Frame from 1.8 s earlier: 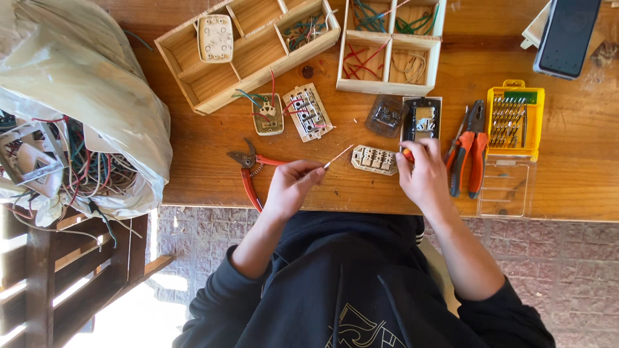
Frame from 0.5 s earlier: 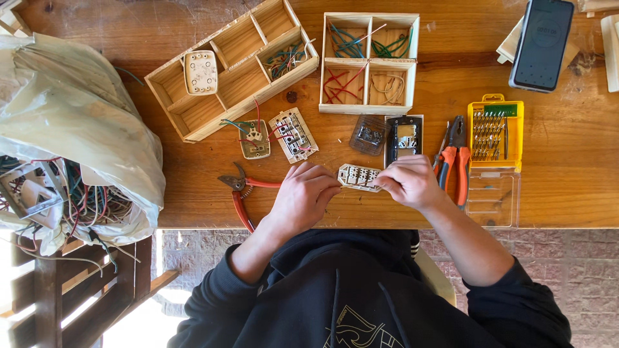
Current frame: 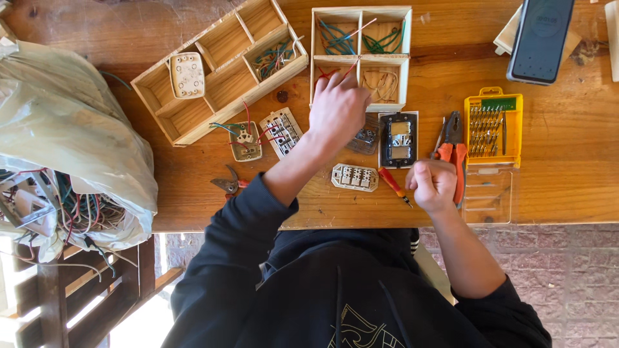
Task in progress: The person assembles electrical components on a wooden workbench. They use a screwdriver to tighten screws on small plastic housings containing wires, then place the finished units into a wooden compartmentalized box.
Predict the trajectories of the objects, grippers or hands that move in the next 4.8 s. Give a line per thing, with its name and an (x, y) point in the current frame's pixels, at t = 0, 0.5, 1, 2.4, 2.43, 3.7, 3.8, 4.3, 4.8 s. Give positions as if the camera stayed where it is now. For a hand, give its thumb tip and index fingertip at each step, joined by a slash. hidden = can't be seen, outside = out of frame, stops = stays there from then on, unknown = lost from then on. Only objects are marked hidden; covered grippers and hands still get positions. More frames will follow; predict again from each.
red and orange screwdriver: (393, 184) (387, 179) (374, 200) (354, 179) (354, 178) (370, 179) stops
oval white switch module: (355, 178) (355, 178) (318, 176) (314, 138) stops
rectangular white switch plate with red wires: (282, 133) (282, 133) (282, 133) (309, 183) (310, 184) (336, 173) stops
left hand: (367, 99)/(364, 100) (346, 97)/(348, 97) (273, 167)/(274, 162) (313, 202)/(306, 193) (314, 203)/(307, 193) (341, 192)/(333, 178) stops
right hand: (417, 163)/(412, 191) (371, 179)/(375, 167) (327, 178)/(320, 170) (369, 179)/(368, 170) (369, 179)/(369, 170) (377, 181)/(375, 176) (376, 188)/(377, 176) (368, 183)/(369, 177) (368, 185)/(372, 173)

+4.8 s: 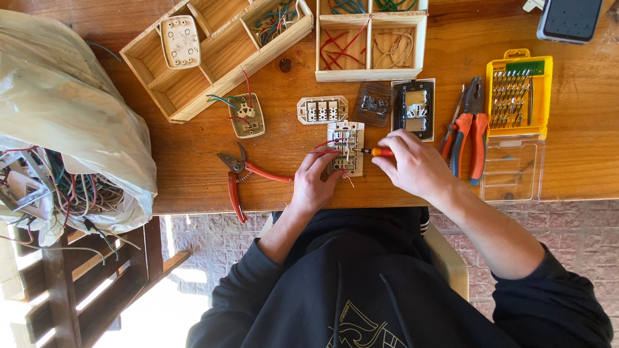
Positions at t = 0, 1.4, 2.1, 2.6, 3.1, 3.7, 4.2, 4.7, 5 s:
red and orange screwdriver: (381, 152) (377, 147) (371, 145) (369, 148) (369, 147) (371, 147) (372, 150) (381, 144) (378, 155)

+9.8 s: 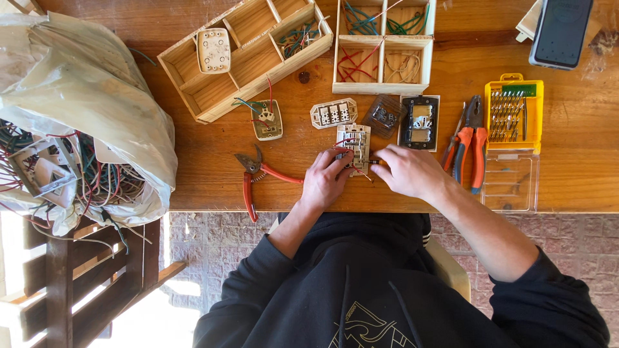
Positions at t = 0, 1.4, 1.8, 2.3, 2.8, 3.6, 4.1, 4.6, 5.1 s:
rectangular white switch plate with red wires: (353, 150) (347, 162) stops
left hand: (353, 167)/(352, 155) (345, 181)/(344, 170) stops

